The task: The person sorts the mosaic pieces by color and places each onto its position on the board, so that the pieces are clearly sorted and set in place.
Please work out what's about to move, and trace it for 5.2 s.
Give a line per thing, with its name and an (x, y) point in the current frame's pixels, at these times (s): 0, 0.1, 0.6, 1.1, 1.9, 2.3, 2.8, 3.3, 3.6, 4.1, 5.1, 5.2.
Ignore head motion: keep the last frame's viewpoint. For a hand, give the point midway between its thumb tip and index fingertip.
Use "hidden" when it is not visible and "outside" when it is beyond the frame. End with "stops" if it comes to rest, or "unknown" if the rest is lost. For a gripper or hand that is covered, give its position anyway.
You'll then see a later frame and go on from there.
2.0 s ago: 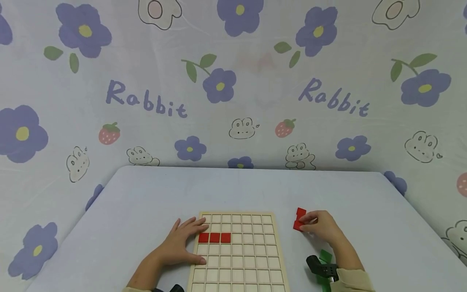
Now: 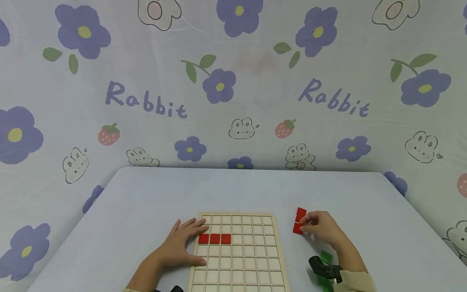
red square tile: (298, 229) (298, 229) (295, 227) (289, 227) (271, 223) (261, 224) (253, 228) (246, 230) (242, 233) (241, 232) (242, 237) (243, 238)
right hand: (298, 219) (298, 219) (295, 216) (289, 215) (272, 212) (264, 213) (256, 216) (249, 219) (246, 220) (244, 219) (245, 224) (245, 225)

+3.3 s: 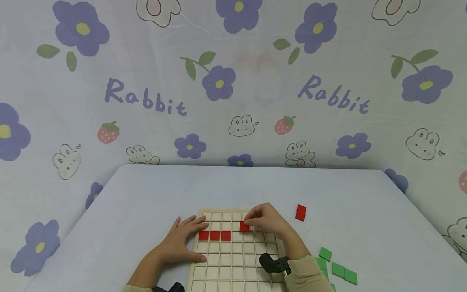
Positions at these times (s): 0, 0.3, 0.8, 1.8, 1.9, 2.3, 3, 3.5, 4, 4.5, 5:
red square tile: (244, 227) (241, 230) (239, 229) (240, 234) stops
right hand: (247, 215) (244, 217) (243, 216) (243, 221) (243, 222) (242, 225) (243, 224) (242, 224) (248, 220) (263, 213) (272, 210)

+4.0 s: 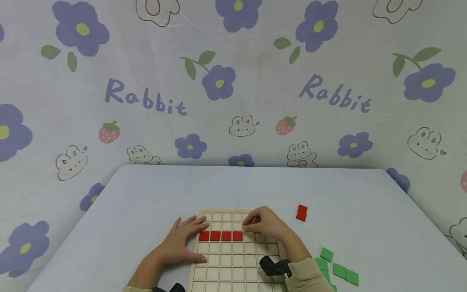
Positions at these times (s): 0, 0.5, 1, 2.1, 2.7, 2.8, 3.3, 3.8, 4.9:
right hand: (246, 220) (262, 214) (270, 210) (293, 205) (299, 210) (300, 210) (301, 210) (301, 208) (295, 207)

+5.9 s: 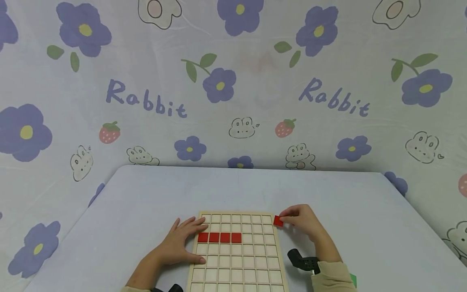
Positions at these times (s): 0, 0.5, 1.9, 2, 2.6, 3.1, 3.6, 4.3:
red square tile: (279, 221) (271, 219) (258, 226) (256, 228) (250, 232) (248, 235) stops
right hand: (280, 211) (273, 208) (261, 215) (260, 215) (253, 219) stops

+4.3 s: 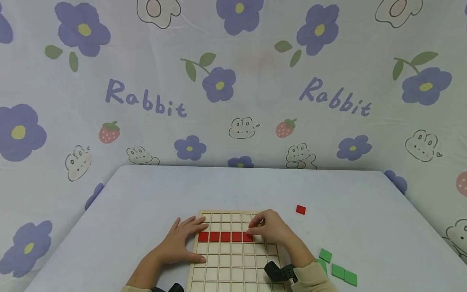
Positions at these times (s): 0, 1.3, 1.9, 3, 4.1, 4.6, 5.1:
red square tile: (301, 210) (301, 210) (301, 210) (301, 212) (294, 216) (282, 222) (268, 231)
right hand: (251, 223) (292, 200) (299, 200) (299, 207) (294, 207) (282, 212) (269, 219)

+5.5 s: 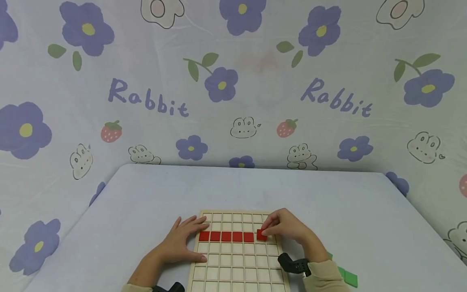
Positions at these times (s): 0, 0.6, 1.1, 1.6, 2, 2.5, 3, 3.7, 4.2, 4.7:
right hand: (264, 223) (262, 227) (260, 226) (272, 219) (292, 230) (309, 244) (322, 263) (329, 278) (331, 280) (328, 277)

